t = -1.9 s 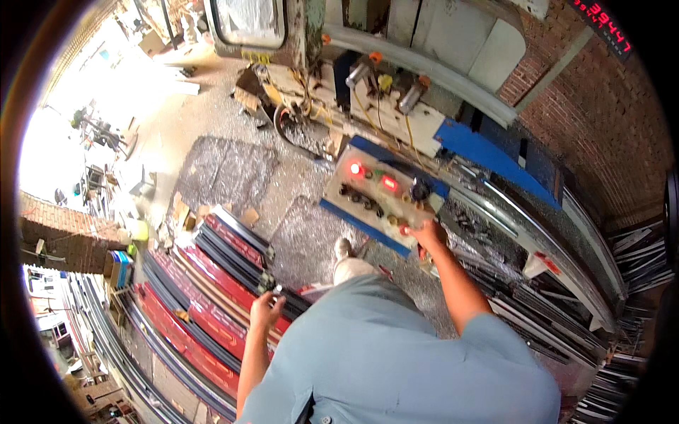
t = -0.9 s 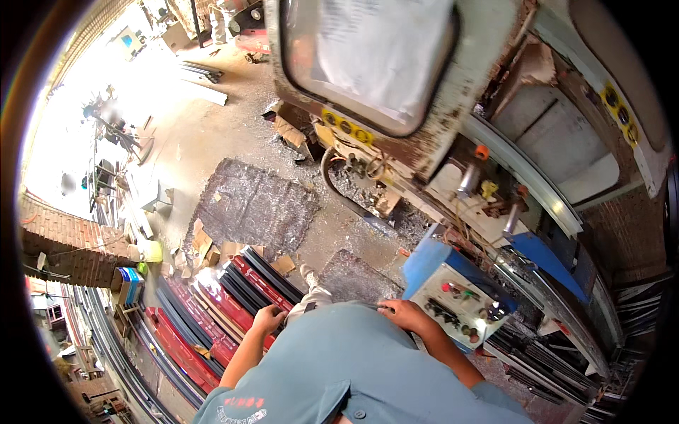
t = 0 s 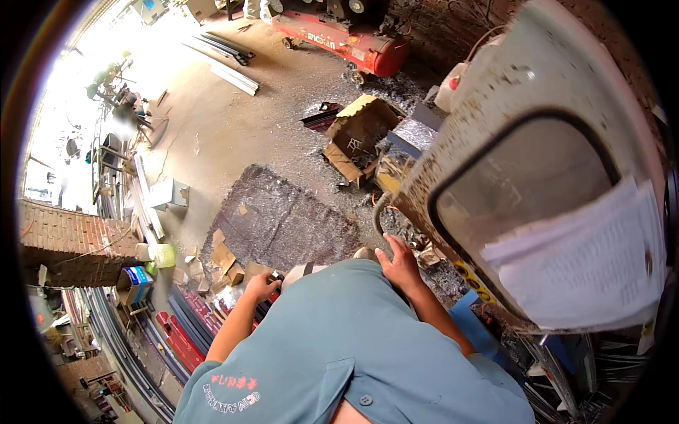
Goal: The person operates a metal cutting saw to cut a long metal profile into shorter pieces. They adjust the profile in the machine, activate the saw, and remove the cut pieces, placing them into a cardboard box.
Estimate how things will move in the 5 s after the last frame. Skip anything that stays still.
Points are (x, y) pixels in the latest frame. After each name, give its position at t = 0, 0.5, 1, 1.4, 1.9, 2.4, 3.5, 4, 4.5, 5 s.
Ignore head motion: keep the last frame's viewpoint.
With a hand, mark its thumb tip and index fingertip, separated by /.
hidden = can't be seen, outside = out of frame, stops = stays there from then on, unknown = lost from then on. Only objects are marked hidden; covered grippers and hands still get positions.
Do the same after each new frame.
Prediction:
stack of short cut aluminum profile pieces: hidden hidden (497, 181) (497, 181) (501, 200) (500, 208) (491, 178) (486, 157) (480, 151) (484, 162)
left hand: (279, 282)/(273, 281) (267, 216)/(265, 215) (261, 112)/(259, 114) (258, 165)/(260, 165) unknown
right hand: (377, 252)/(386, 234) (382, 186)/(403, 177) (443, 159)/(460, 176) (490, 189)/(498, 207) (505, 217)/(503, 229) (503, 220)/(502, 230) (489, 180)/(499, 200) (479, 168)/(496, 173) (470, 159)/(503, 165) (472, 171)/(503, 177)

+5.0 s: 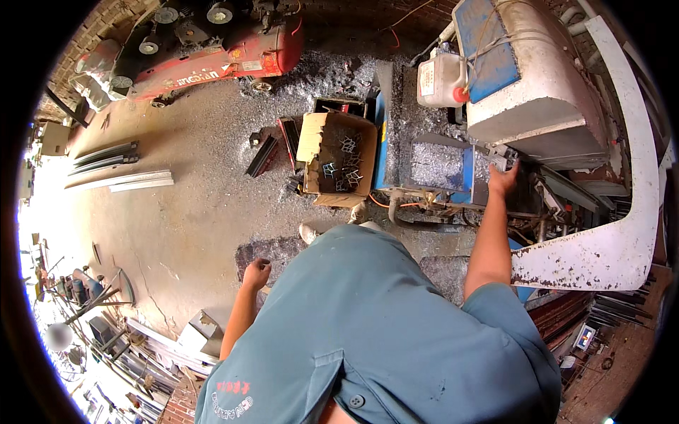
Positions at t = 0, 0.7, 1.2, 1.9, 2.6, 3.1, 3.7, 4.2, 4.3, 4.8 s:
stack of short cut aluminum profile pieces: (502, 158) (496, 160) (423, 138) (367, 154) (348, 160) (345, 166) (335, 170) (332, 186) (330, 188) (303, 183)
left hand: (269, 266)/(267, 263) (268, 255)/(266, 252) (336, 194)/(331, 168) (357, 180)/(342, 138) (353, 183)/(329, 134) (350, 182)/(332, 141) (353, 181)/(313, 143) (329, 182)/(324, 184) (330, 183)/(325, 186) (301, 185)/(299, 185)
right hand: (490, 165)/(518, 159) (483, 162)/(506, 162) (412, 157)/(423, 137) (364, 179)/(378, 138) (349, 182)/(359, 145) (344, 186)/(354, 145) (338, 190)/(341, 150) (336, 205)/(338, 168) (336, 208)/(336, 172) (338, 157)/(347, 145)

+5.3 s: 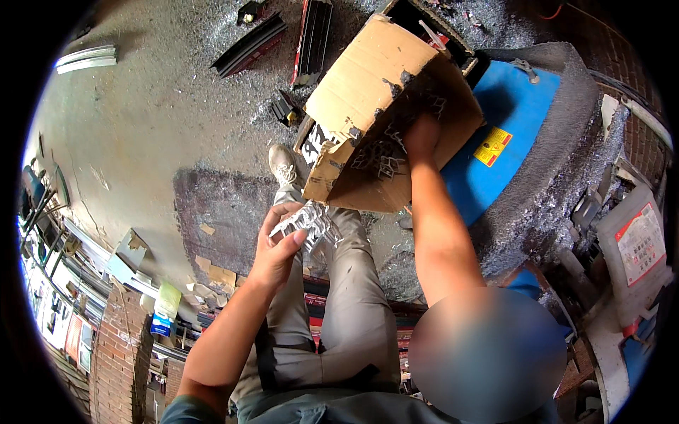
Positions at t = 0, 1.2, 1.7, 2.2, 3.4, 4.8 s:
stack of short cut aluminum profile pieces: (306, 225) (341, 207) (320, 214) (307, 227) (312, 231) (303, 231)
left hand: (302, 233)/(300, 206) (326, 224)/(343, 179) (316, 235)/(322, 186) (300, 246)/(307, 199) (309, 251)/(313, 207) (300, 251)/(305, 205)
right hand: (404, 121)/(418, 100) (316, 265)/(369, 220) (424, 114)/(437, 100) (403, 103)/(414, 89) (404, 135)/(408, 122) (406, 123)/(409, 112)

